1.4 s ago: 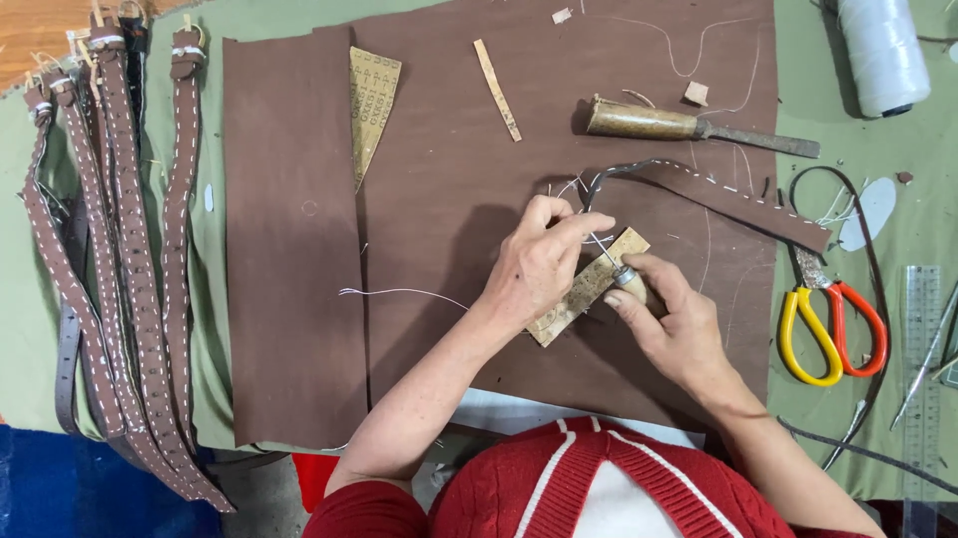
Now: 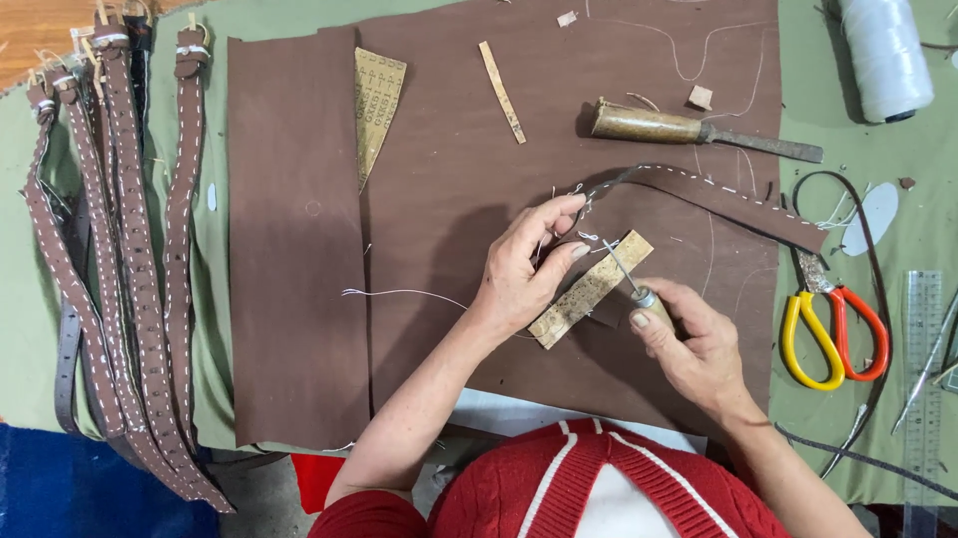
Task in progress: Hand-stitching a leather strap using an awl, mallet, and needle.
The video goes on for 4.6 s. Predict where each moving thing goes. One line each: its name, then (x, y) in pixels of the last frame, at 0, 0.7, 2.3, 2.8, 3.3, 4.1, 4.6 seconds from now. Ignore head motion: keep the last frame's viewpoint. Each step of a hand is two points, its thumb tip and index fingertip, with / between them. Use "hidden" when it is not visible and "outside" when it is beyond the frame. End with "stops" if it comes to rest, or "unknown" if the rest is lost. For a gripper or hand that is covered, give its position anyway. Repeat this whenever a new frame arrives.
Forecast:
brown leather strap with white stitching: (629, 170) (627, 173) (617, 168) (627, 175) (652, 182) (634, 172) (632, 175)
wooden-handled stitching awl: (644, 297) (631, 297) hidden hidden (628, 247) (627, 304) (624, 304)
length of white thread: (427, 294) (427, 292) hidden (748, 272) (765, 261) stops
left hand: (582, 246)/(579, 197) (590, 252)/(594, 208) (583, 262)/(581, 197) (587, 266)/(582, 202) (592, 288)/(596, 231) (568, 263)/(566, 242) (571, 259)/(566, 239)

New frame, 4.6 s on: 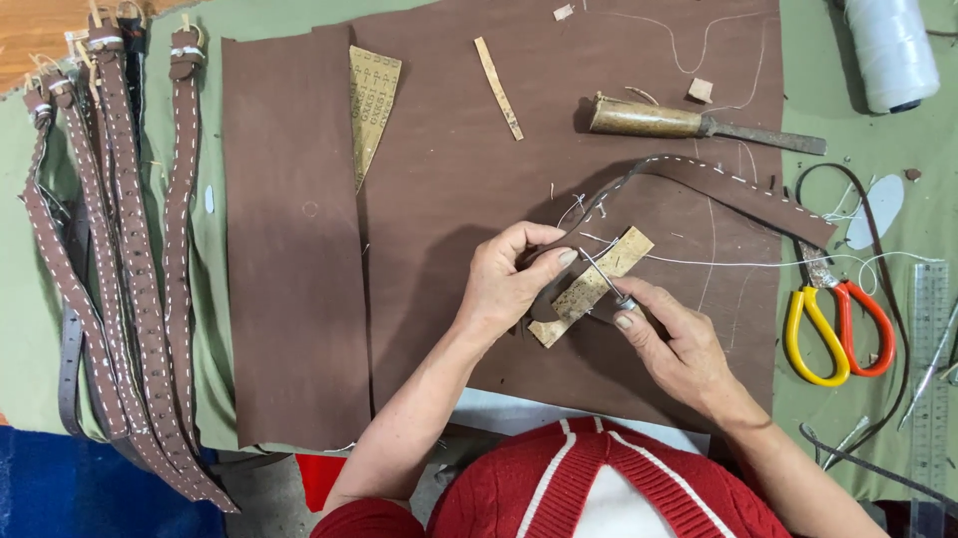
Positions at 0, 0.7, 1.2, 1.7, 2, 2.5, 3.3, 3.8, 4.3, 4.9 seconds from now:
brown leather strap with white stitching: (632, 170) (632, 183) (641, 192) (633, 185) (651, 182) (674, 195) (687, 204) (696, 208) (709, 207) (730, 231)
wooden-handled stitching awl: (626, 302) (622, 294) (624, 280) hidden hidden hidden hidden hidden hidden hidden
left hand: (571, 257)/(566, 236) (581, 256)/(574, 236) (599, 266)/(593, 246) (614, 267)/(609, 249) (623, 265)/(617, 247) (626, 273)/(623, 256) (634, 280)/(630, 257) (637, 283)/(630, 262) (648, 276)/(637, 262) (643, 289)/(643, 270)
right hand: (616, 313)/(608, 275) (615, 307)/(614, 278) (610, 288)/(613, 266) (643, 242)/(580, 232) (647, 238)/(645, 274) (650, 230)/(621, 204) (630, 229)/(605, 232) (632, 231)/(609, 235) (642, 234)/(619, 243) (665, 236)/(652, 265)

